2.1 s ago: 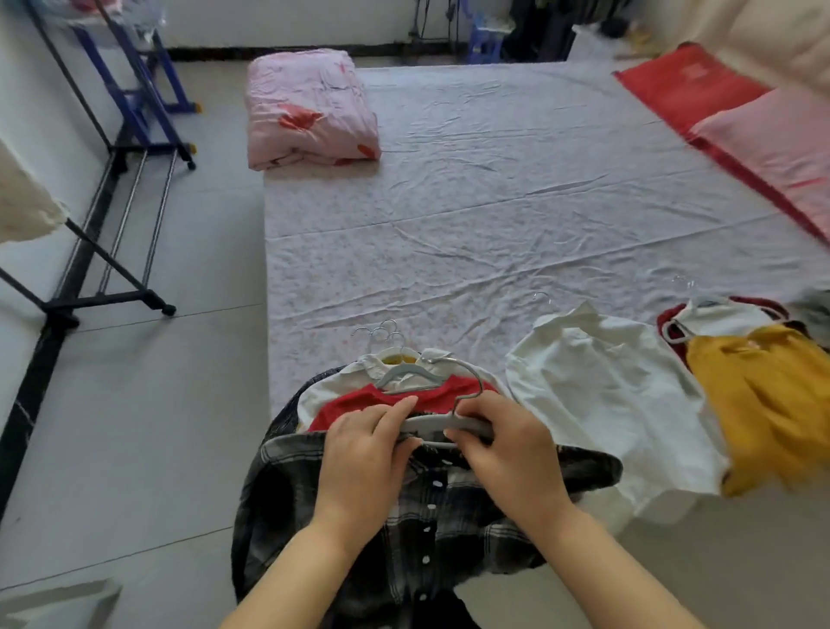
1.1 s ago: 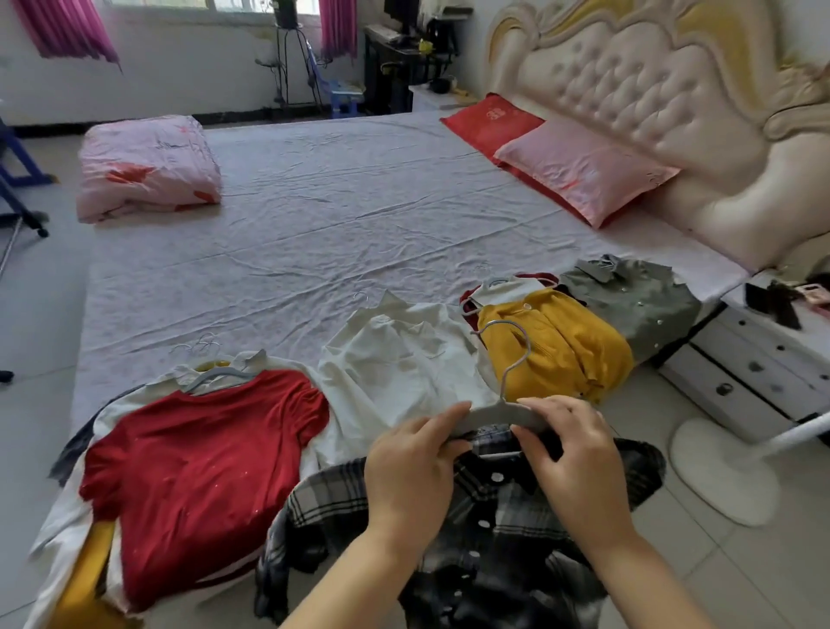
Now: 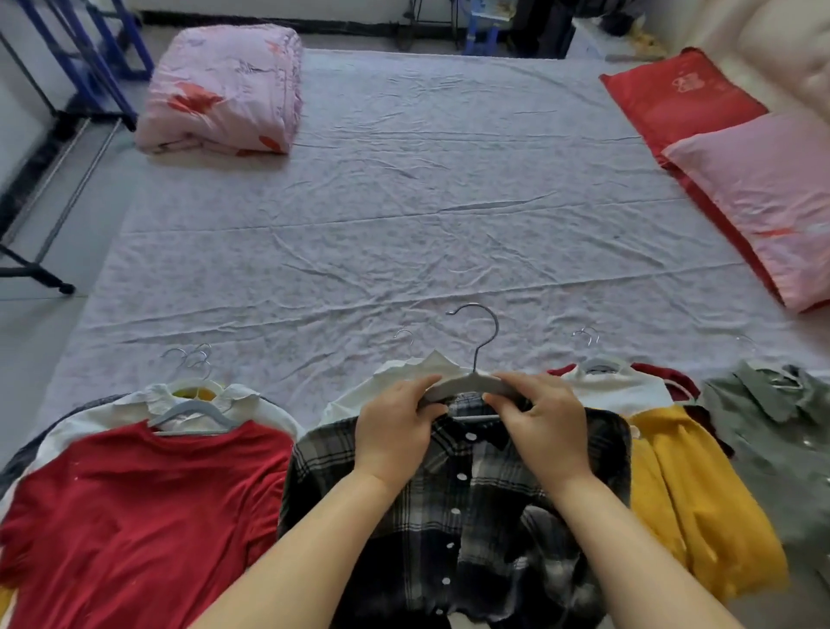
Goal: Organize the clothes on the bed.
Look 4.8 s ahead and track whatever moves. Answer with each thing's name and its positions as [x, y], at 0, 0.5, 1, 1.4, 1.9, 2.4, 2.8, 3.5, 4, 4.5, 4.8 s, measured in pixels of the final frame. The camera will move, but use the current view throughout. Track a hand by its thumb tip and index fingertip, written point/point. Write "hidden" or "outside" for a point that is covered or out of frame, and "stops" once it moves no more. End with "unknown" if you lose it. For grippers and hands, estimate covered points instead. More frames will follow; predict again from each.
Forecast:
black and white plaid shirt on hanger: [460, 525] [437, 496] [434, 468] stops
red T-shirt on hanger: [143, 525] [143, 525] [143, 525] [143, 525] [143, 525] [186, 527] [160, 527] outside outside outside outside
left hand: [442, 398]/[441, 369] [397, 383]/[385, 360] [373, 385]/[361, 365] [222, 433]/[212, 408] [44, 471]/[54, 444] [112, 471]/[119, 449] [90, 476]/[102, 454] outside outside outside outside
right hand: [488, 397]/[488, 374] [446, 361]/[451, 344] [429, 391]/[431, 371] [313, 413]/[319, 388] [142, 473]/[160, 449] [195, 411]/[204, 396] [174, 419]/[179, 412] [33, 562]/[39, 529] outside outside outside

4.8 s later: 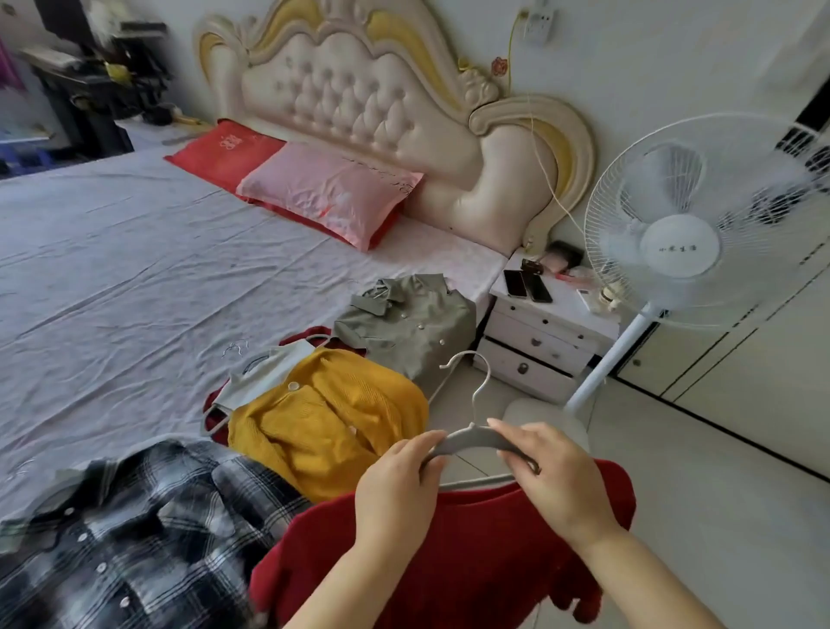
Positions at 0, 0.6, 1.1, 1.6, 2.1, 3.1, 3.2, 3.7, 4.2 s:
red T-shirt on hanger: [460, 558] [490, 342] [461, 285] [427, 278] [408, 297] [365, 368] stops
left hand: [445, 451]/[447, 424] [458, 289]/[458, 271] [438, 251]/[433, 233] [398, 241]/[390, 229] [374, 263]/[359, 259] [338, 333]/[305, 340] [336, 366]/[301, 375] outside outside
right hand: [501, 462]/[492, 421] [495, 286]/[486, 265] [460, 249]/[449, 235] [415, 235]/[405, 228] [385, 259]/[374, 257] [346, 313]/[317, 314] [343, 340]/[310, 342] [287, 545]/[231, 572] outside

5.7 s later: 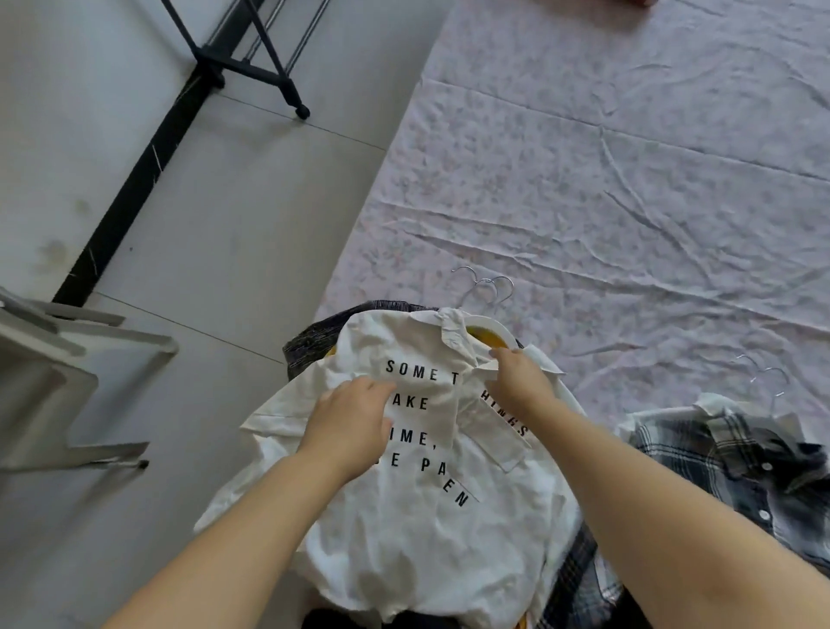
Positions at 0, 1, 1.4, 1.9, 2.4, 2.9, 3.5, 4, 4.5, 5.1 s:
white shirt with black lettering on hanger: [428, 467] [420, 509] outside outside outside outside outside [703, 577] [724, 519] [724, 519]
left hand: [393, 403]/[397, 370] [437, 419]/[445, 358] outside unknown
right hand: [492, 377]/[491, 356] [492, 435]/[499, 430] outside unknown

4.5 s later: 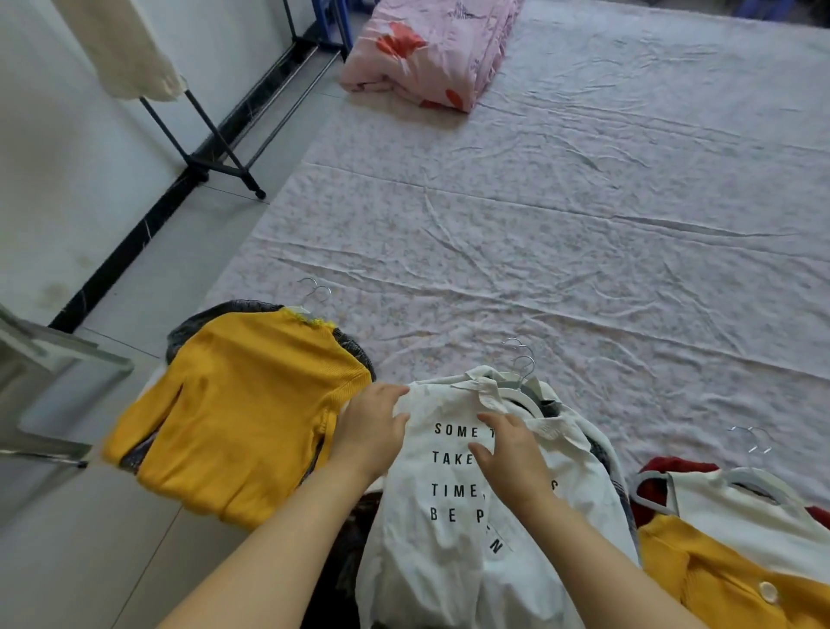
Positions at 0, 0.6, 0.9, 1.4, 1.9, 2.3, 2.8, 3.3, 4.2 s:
yellow ribbed sweater on hanger: [246, 409] [246, 409] [246, 409] [274, 416] [262, 407] [187, 411] [29, 494] outside outside
left hand: [406, 404]/[408, 377] [206, 360]/[220, 337] [174, 336]/[190, 318] [228, 337]/[240, 323] [226, 329]/[236, 310] [174, 313]/[188, 286] outside outside unknown
right hand: [471, 437]/[478, 407] [279, 388]/[294, 364] [239, 363]/[258, 346] [291, 317]/[312, 303] [297, 284]/[292, 290] [193, 289]/[177, 285] outside outside unknown

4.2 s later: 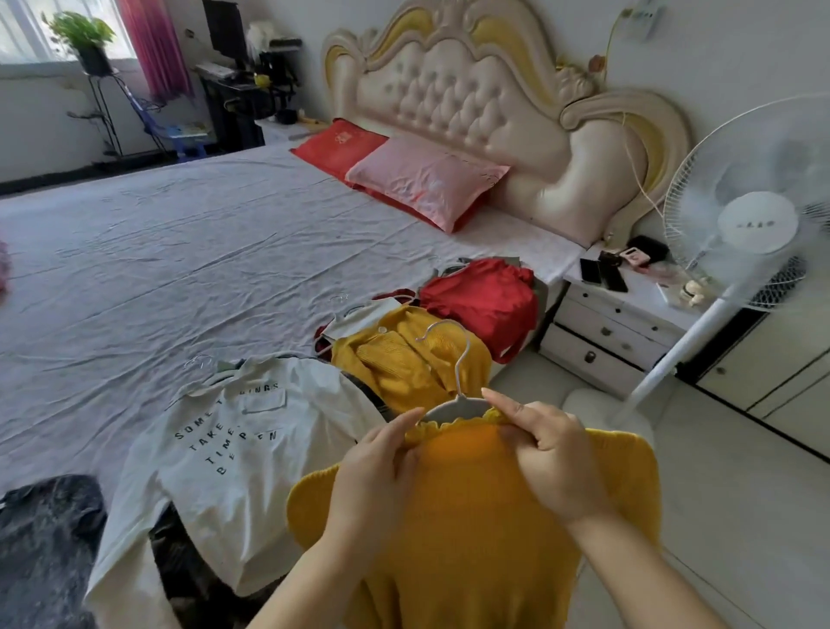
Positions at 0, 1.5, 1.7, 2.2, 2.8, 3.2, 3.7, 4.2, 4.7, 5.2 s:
yellow ribbed sweater on hanger: [473, 532] [391, 335] stops
dark grey marled T-shirt on hanger: [45, 551] [45, 551] [45, 551] [45, 551] [45, 551] [45, 551] [45, 551] [45, 551] [45, 551] outside
left hand: [417, 443]/[428, 402] [354, 286]/[338, 282] [348, 285]/[333, 280] [301, 306]/[278, 303] [151, 529]/[121, 528] outside outside outside outside outside
right hand: [507, 423]/[488, 383] [376, 284]/[367, 280] [371, 285]/[363, 281] [325, 291]/[308, 286] [208, 460]/[184, 451] [57, 576]/[27, 566] outside outside outside outside

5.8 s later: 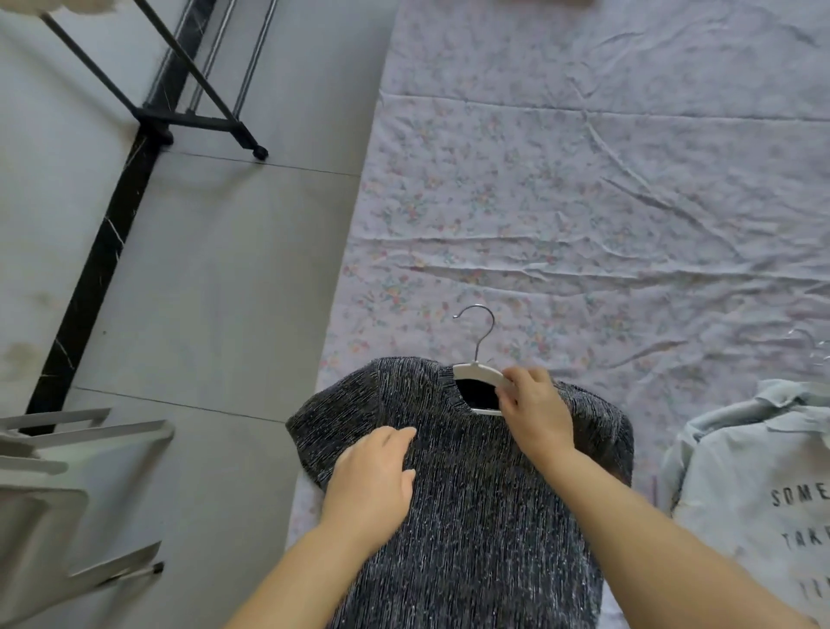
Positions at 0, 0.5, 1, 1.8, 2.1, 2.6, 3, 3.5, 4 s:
dark grey marled T-shirt on hanger: [467, 512] outside outside hidden hidden hidden outside outside outside
left hand: [415, 450]/[415, 403] [485, 604]/[486, 505] unknown
right hand: [500, 385]/[502, 375] outside unknown

